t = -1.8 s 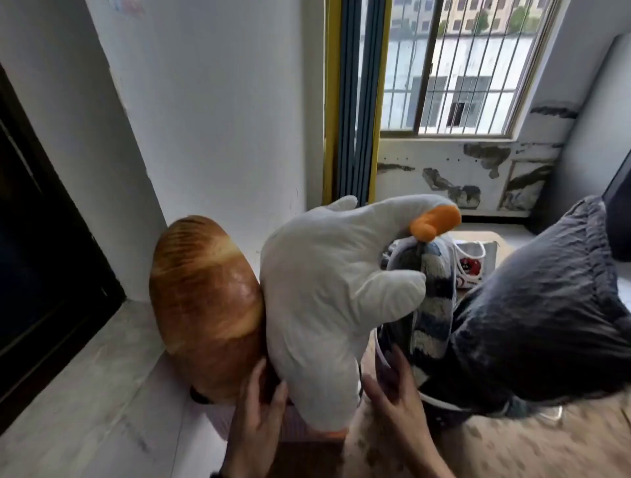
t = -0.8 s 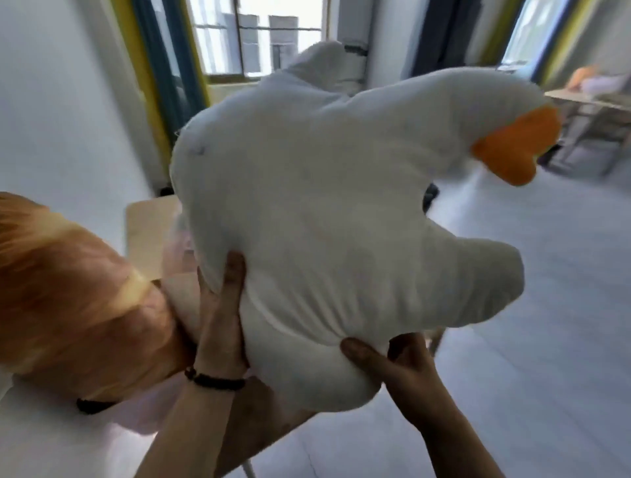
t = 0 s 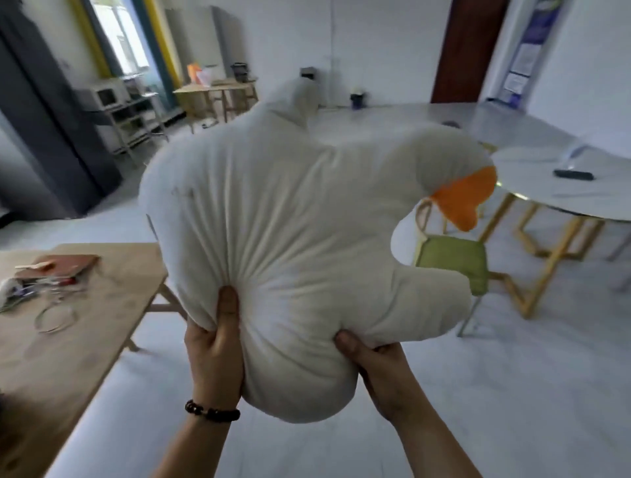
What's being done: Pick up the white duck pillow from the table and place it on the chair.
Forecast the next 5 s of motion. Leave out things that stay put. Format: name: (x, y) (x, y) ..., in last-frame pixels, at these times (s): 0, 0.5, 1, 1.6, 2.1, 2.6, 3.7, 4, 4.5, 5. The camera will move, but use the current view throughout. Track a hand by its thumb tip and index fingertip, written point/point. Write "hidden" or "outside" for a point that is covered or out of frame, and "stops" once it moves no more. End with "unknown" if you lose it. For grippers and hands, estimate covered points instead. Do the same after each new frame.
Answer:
white duck plush pillow: (291, 251) (384, 207) (389, 136) (403, 105) (420, 92) (463, 95) (459, 137) stops
left hand: (229, 286)/(227, 277) (339, 221)/(315, 204) (378, 127)/(369, 131) (399, 105)/(388, 104) (415, 99)/(414, 95) (456, 103)/(458, 101) (451, 139)/(449, 137) (457, 141)/(458, 141) (458, 139)/(462, 140) (451, 149)/(454, 146)
right hand: (334, 343)/(339, 306) (397, 252)/(410, 239) (386, 179)/(403, 175) (400, 127)/(413, 124) (415, 108)/(428, 106) (457, 111)/(462, 112) (456, 154)/(459, 156) (454, 156)/(459, 168) (452, 157)/(455, 168) (461, 150)/(467, 153)

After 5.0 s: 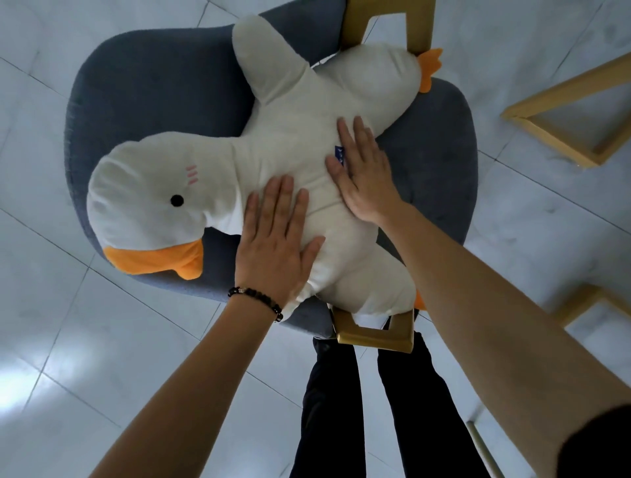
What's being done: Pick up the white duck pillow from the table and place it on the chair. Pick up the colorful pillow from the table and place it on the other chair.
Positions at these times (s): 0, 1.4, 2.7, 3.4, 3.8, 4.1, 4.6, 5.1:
white duck plush pillow: (296, 177) (306, 190) (319, 198) stops
left hand: (316, 232)/(296, 185) (320, 150)/(309, 109) (311, 373)/(300, 317) unknown
right hand: (330, 155)/(342, 119) (371, 237)/(383, 213) (438, 385)/(422, 370) unknown

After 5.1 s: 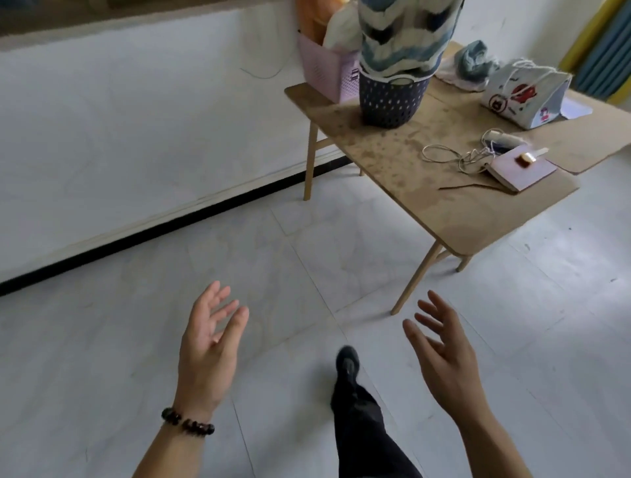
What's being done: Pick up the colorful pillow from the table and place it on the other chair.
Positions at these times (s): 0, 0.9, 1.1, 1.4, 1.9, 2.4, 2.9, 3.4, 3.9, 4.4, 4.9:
pastel striped pillow: (343, 30) (343, 30) (343, 30) (343, 30) (355, 13) outside outside (234, 73) (161, 222) outside outside
left hand: (244, 308)/(222, 281) (236, 70)/(228, 63) (252, 38)/(248, 29) (290, 38)/(289, 30) (319, 51)/(312, 59) (313, 39)/(318, 57) outside/(328, 11) (267, 56)/(288, 48) (216, 170)/(251, 190) outside outside
right hand: (408, 326)/(425, 294) (296, 71)/(309, 61) (307, 47)/(321, 39) (327, 44)/(345, 41) (342, 16)/(377, 27) outside (291, 15)/(309, 17) (197, 77)/(215, 101) (104, 222)/(120, 246) outside outside

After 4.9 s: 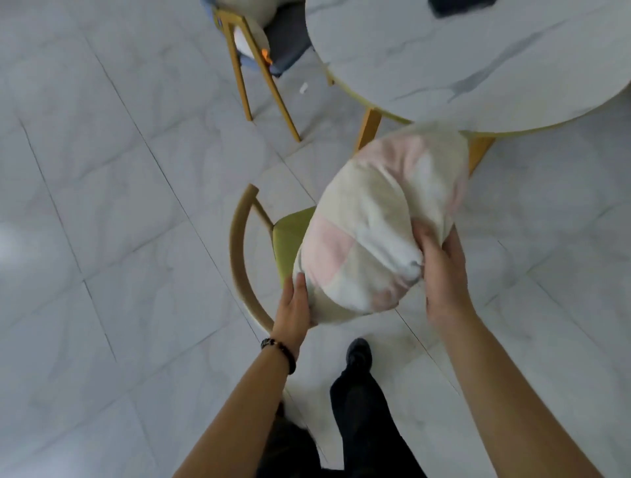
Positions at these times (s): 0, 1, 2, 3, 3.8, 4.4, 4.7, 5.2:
pastel striped pillow: (380, 225) (294, 237) (293, 249) (289, 253) (289, 254) (284, 269) stops
left hand: (301, 271)/(308, 267) (264, 256)/(268, 257) (253, 231)/(260, 218) (321, 229)/(319, 216) (305, 236)/(305, 220) (198, 275)/(186, 245) (76, 400)/(49, 359) outside
right hand: (414, 221)/(420, 204) (328, 238)/(330, 237) (311, 277)/(325, 260) (321, 296)/(337, 287) (303, 303)/(333, 283) (347, 265)/(373, 238) (338, 291)/(360, 236) outside

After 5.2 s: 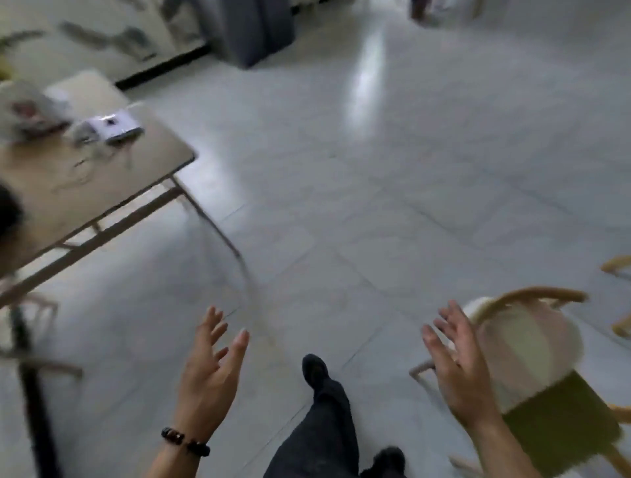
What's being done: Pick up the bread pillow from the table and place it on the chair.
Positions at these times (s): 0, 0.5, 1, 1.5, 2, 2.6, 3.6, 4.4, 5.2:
left hand: (243, 333)/(216, 303) outside outside outside outside outside outside outside outside
right hand: (422, 328)/(443, 299) (81, 319)/(94, 277) outside outside outside outside outside outside unknown

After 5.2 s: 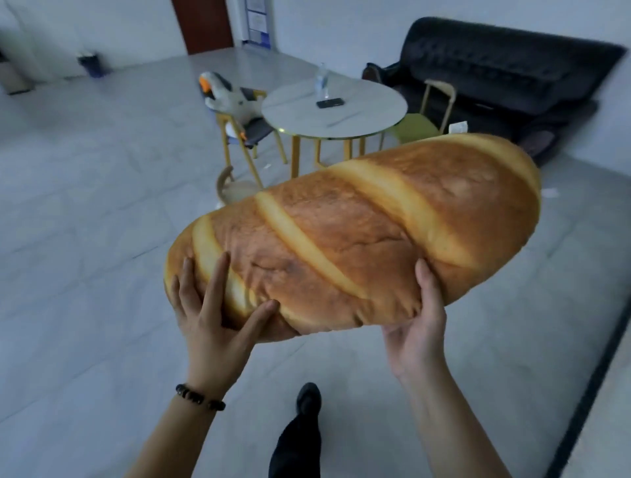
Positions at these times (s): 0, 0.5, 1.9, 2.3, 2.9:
bread loaf pillow: (360, 237) (466, 114) (469, 33) (443, 65) (420, 111)
left hand: (272, 309)/(228, 258) (404, 120)/(395, 113) (445, 40)/(449, 46) (432, 60)/(436, 66) (418, 99)/(408, 112)
right hand: (412, 260)/(399, 242) (494, 107)/(502, 125) (478, 26)/(481, 37) (453, 51)/(451, 59) (429, 107)/(436, 108)

